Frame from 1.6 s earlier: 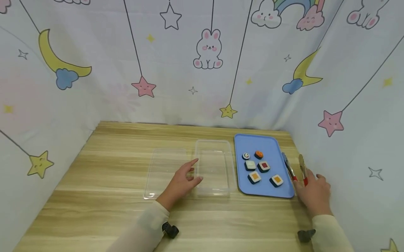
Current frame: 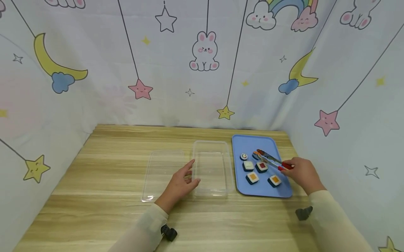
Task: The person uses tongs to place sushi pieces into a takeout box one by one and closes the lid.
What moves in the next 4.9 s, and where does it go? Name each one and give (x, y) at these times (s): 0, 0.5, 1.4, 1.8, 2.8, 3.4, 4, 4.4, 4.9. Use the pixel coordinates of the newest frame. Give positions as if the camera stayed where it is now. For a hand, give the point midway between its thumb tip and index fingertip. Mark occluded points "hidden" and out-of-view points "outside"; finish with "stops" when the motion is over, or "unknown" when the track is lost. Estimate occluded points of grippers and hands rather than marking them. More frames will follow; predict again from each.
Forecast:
red-handled metal tongs: (278, 162) (276, 160) (225, 152) (223, 155) (267, 155) (264, 158) (262, 150) (239, 151) (221, 161)
round orange roe sushi: (256, 155) (255, 151) (202, 151) (201, 156) stops
small round white sushi: (244, 157) (244, 157) (244, 157) (244, 157) (244, 157) (244, 156) (241, 145) (215, 150) (200, 165)
right hand: (277, 167) (276, 164) (225, 154) (221, 156) (265, 157) (262, 160) (261, 153) (239, 153) (220, 162)

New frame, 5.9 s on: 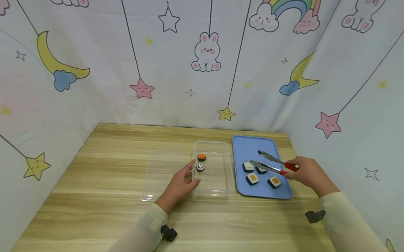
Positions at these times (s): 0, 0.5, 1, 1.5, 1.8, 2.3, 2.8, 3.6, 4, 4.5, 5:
red-handled metal tongs: (281, 167) (288, 177) (289, 170) (261, 157) (239, 162) (227, 169) (227, 172) (275, 171) (274, 173) (274, 172) (268, 161)
square sushi with red center: (261, 169) (261, 169) (261, 160) (233, 150) (212, 161) (202, 172) (203, 176) stops
square sushi with pale center: (248, 167) (248, 167) (248, 167) (248, 167) (248, 167) (248, 167) (248, 167) (248, 167) (248, 167) (248, 165) (242, 152)
right hand: (279, 169) (286, 179) (286, 173) (260, 160) (238, 164) (228, 170) (228, 173) (273, 171) (273, 175) (273, 174) (267, 163)

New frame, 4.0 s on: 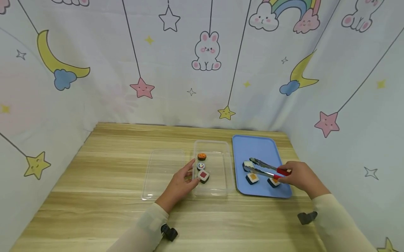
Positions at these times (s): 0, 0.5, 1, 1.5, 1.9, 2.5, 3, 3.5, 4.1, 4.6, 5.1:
red-handled metal tongs: (274, 172) (273, 171) (268, 160) (240, 158) (232, 159) (245, 156) (275, 176) (280, 185) (276, 173) (244, 167) (236, 165)
square sushi with pale center: (248, 166) (248, 164) (242, 151) (214, 155) (209, 162) stops
square sushi with orange center: (252, 178) (252, 178) (252, 178) (252, 178) (252, 178) (252, 178) (252, 178) (252, 177) (246, 163) (218, 167) (215, 172)
right hand: (273, 174) (273, 173) (267, 162) (240, 160) (231, 160) (244, 158) (274, 177) (279, 188) (274, 175) (245, 169) (237, 166)

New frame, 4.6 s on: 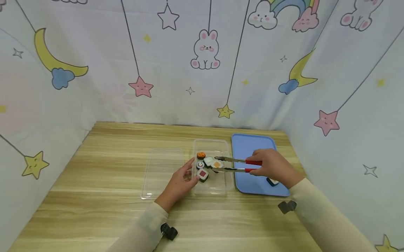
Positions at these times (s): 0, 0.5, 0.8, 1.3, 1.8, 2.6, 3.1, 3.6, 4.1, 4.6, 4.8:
red-handled metal tongs: (244, 166) (235, 164) (236, 163) (281, 170) (299, 193) (293, 182) (249, 155) (234, 151) (238, 148) (291, 163) (294, 168)
square sushi with orange center: (273, 182) (273, 182) (273, 182) (273, 182) (273, 182) (266, 169) (225, 150) (216, 150) stops
right hand: (244, 168) (236, 165) (237, 164) (279, 172) (297, 195) (290, 184) (249, 157) (234, 155) (237, 153) (285, 165) (289, 171)

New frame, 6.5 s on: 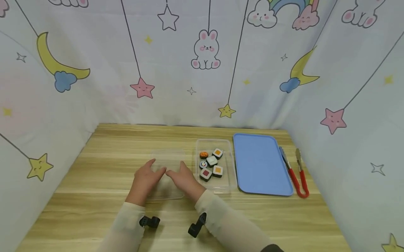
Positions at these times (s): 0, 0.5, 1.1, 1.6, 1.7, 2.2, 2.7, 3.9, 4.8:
clear plastic lid: (167, 174) (164, 167) (194, 146) (206, 140) (207, 140) (209, 140) (213, 136) (216, 145) (216, 163)
left hand: (156, 163) (150, 153) (174, 138) (184, 134) (185, 135) (188, 134) (189, 135) (192, 149) (196, 167)
right hand: (172, 164) (177, 154) (210, 140) (223, 136) (223, 135) (227, 133) (234, 132) (231, 143) (229, 163)

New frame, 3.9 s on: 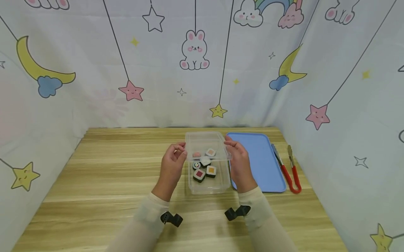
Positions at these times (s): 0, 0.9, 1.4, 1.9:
clear plastic lid: (207, 146) (208, 164) stops
left hand: (182, 152) (188, 170) (191, 173) (194, 161)
right hand: (222, 144) (221, 164) (221, 165) (223, 159)

